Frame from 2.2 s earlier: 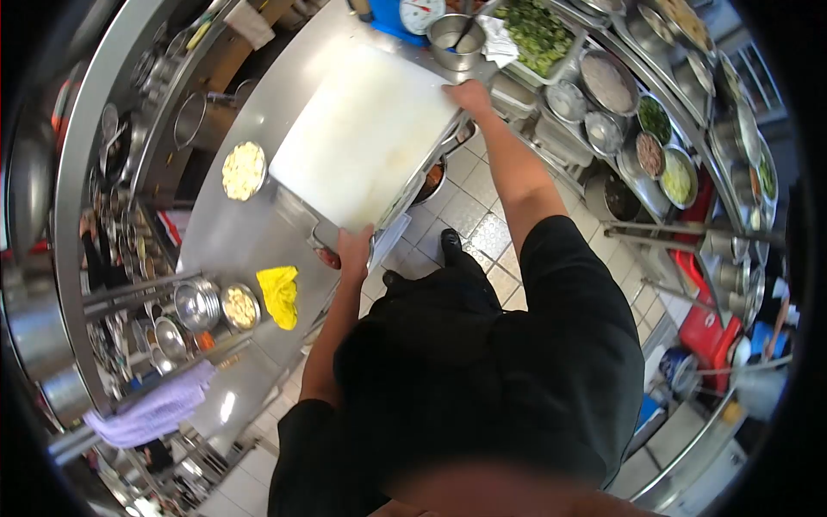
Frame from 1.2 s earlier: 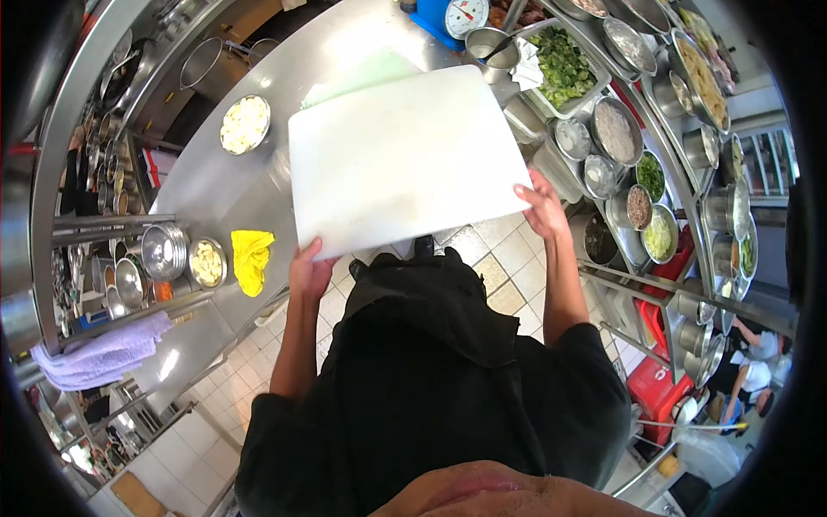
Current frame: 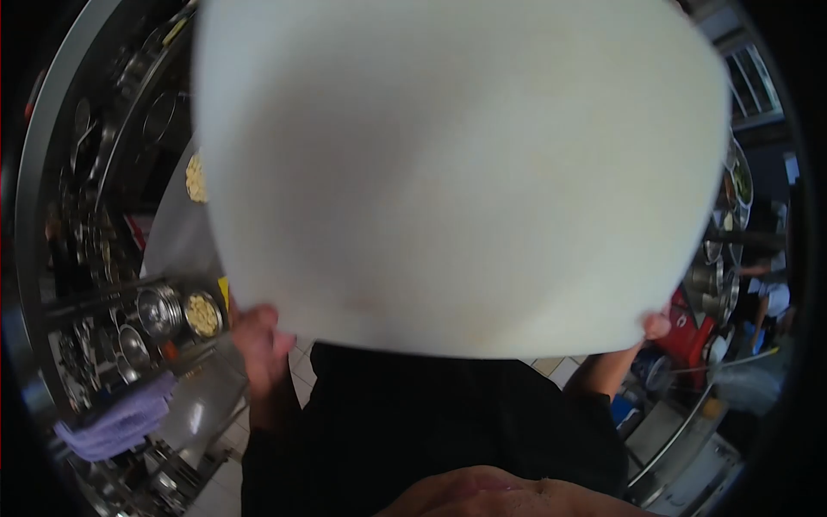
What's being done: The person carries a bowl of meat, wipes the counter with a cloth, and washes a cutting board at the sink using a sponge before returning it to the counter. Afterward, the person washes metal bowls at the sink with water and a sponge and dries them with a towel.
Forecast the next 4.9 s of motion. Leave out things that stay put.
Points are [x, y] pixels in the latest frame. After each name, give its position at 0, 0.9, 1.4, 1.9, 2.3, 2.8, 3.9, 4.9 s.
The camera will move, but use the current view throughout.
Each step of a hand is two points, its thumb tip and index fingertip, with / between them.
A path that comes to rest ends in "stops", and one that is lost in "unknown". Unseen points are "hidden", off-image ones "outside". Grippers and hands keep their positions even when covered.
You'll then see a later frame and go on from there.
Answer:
white cutting board: [452, 174] [447, 192] [451, 345] [483, 425] [510, 491] [499, 510] outside hidden
left hand: [264, 313]/[262, 261] [284, 216]/[301, 182] [389, 293]/[413, 282] [484, 404]/[492, 391] [518, 479]/[520, 474] [518, 515]/[516, 512] outside [592, 511]/[592, 509]
right hand: [644, 322]/[645, 257] [523, 323]/[526, 286] [479, 410]/[472, 391] [383, 432]/[379, 425] [436, 487]/[436, 472] [468, 516]/[472, 513] outside unknown

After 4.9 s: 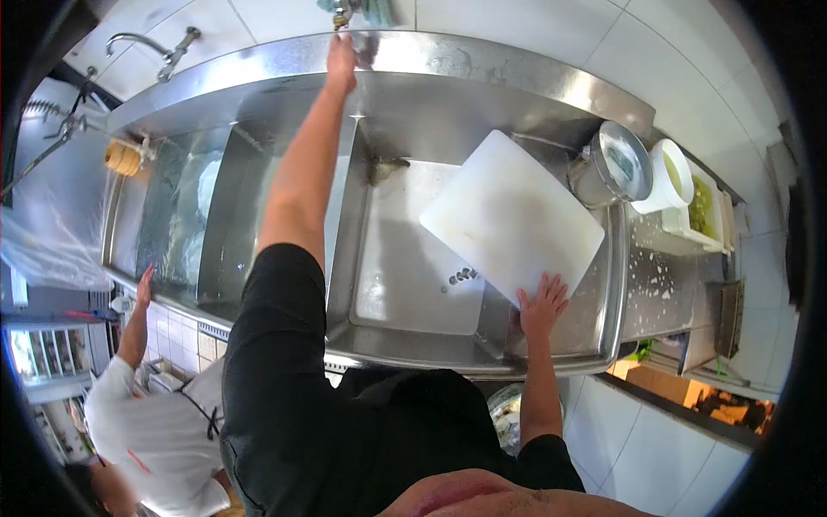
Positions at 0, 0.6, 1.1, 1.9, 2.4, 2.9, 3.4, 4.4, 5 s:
white cutting board: hidden [507, 214] [508, 216] [510, 218] [509, 220] [523, 233] [521, 245] [523, 238] [530, 230]
soapy blue-green sponge: [620, 163] [620, 163] [620, 163] [620, 163] [620, 163] [608, 138] [634, 177] [564, 264] [559, 202]
faucet with red handle: [341, 18] hidden hidden [342, 16] [358, 2] [358, 2] [331, 21] [336, 11] [336, 11]
left hand: [351, 40]/[353, 40] outside unknown

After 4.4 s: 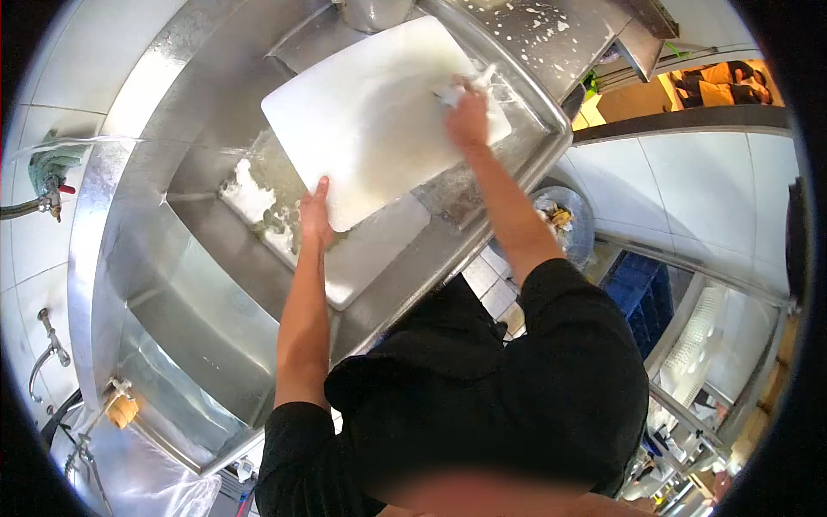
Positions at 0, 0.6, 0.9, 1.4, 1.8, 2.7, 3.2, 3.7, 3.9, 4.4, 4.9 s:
white cutting board: [381, 119] [377, 106] [389, 108] [387, 109] [384, 111] [387, 109] [348, 160] [212, 277] [191, 264] [244, 181] [230, 205]
soapy blue-green sponge: [454, 94] [384, 46] [376, 137] [383, 165] [324, 189] hidden hidden hidden hidden hidden hidden
faucet with red handle: [52, 200] [52, 200] [52, 200] [52, 200] [52, 200] [52, 200] [52, 200] [52, 200] [52, 200] [68, 198] [61, 203]
left hand: [318, 177]/[327, 178] [327, 172]/[321, 166] [323, 175]/[321, 178] [312, 181]/[319, 179] [297, 183]/[315, 180] [152, 214]/[153, 207] [310, 260]/[301, 237] [204, 380]/[192, 349] [158, 356]/[149, 320] [80, 205]/[79, 197] [117, 197]/[114, 202]
right hand: [445, 104]/[443, 86] [391, 58]/[395, 41] [387, 135]/[377, 121] [401, 156]/[389, 144] [355, 174]/[331, 164] [471, 97]/[498, 66] [453, 119]/[468, 116] [337, 208]/[326, 206] [347, 234]/[329, 220] [362, 237]/[346, 214] [357, 237]/[345, 219]

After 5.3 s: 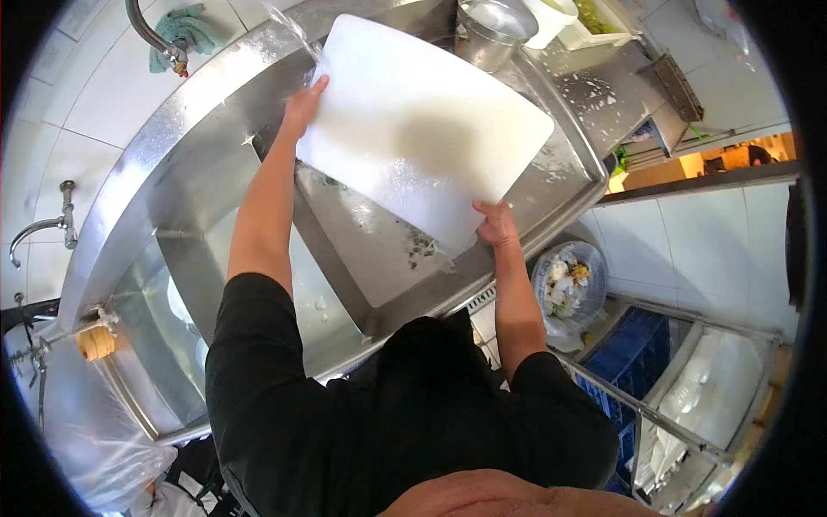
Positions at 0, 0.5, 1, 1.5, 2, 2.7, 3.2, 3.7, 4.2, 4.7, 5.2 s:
white cutting board: [420, 129] [378, 134] [316, 154] [313, 133] [400, 107] [561, 202] [567, 263] [584, 330] [567, 397] [506, 489] outside
faucet with red handle: [178, 59] [178, 59] [178, 59] [178, 59] [178, 59] [170, 39] [196, 49] [196, 49] hidden hidden hidden
left hand: [324, 80]/[319, 98] [289, 88]/[279, 95] [232, 122]/[217, 147] [224, 104]/[211, 126] [294, 76]/[295, 91] [211, 44]/[188, 37] [451, 221]/[443, 204] [524, 246]/[508, 230] [559, 319]/[545, 309] [509, 420]/[507, 412] [459, 513]/[469, 506]
right hand: [471, 202]/[472, 182] [438, 186]/[434, 180] [394, 166]/[383, 168] [393, 143]/[379, 145] [473, 135]/[476, 120] [603, 243]/[618, 217] [611, 357]/[628, 341] [611, 406]/[619, 386] [573, 449]/[582, 436] outside outside

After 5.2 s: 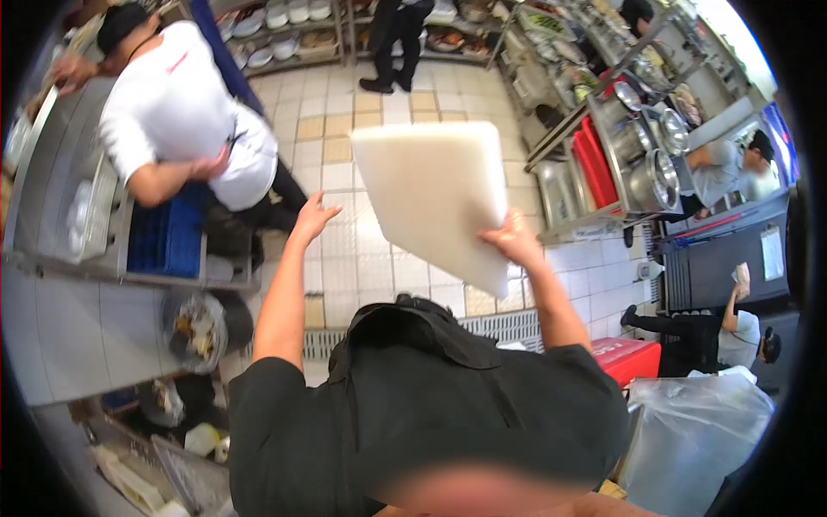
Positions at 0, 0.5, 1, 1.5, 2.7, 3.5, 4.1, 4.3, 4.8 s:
white cutting board: [435, 198] [519, 233] [532, 159] outside outside outside outside stops
left hand: [338, 207]/[324, 195] [317, 275]/[313, 282] [353, 46]/[352, 50] outside outside outside outside stops
right hand: [482, 235]/[482, 219] [515, 250]/[518, 251] [511, 164]/[513, 168] outside outside outside outside outside outside

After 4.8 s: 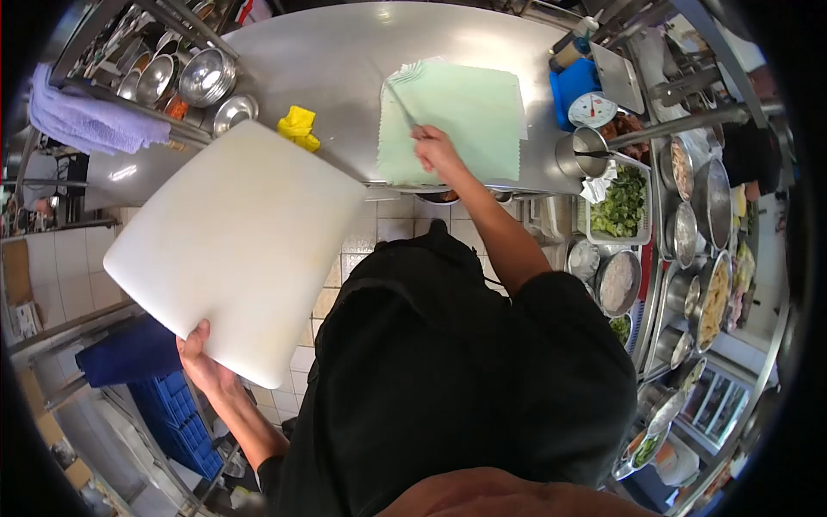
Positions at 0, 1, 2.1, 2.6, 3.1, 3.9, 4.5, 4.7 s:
white cutting board: [235, 248] [428, 57] [428, 164] [413, 159] [398, 138] [361, 116] [398, 196] [417, 161]
steel cleaver: [401, 106] [536, 171] [544, 139] [536, 155] [529, 180] [526, 139] hidden hidden
left hand: [207, 324]/[200, 295] [372, 93]/[379, 70] [332, 172]/[342, 162] [325, 197]/[331, 182] [333, 164]/[338, 145] [286, 160]/[292, 133] [288, 230]/[356, 226] [292, 172]/[339, 173]
right hand: [419, 149]/[416, 142] [526, 208]/[526, 199] [528, 183]/[515, 167] [503, 204]/[503, 204] [501, 225]/[500, 217] [523, 177]/[534, 177] [527, 149]/[473, 141] [539, 154]/[498, 136]

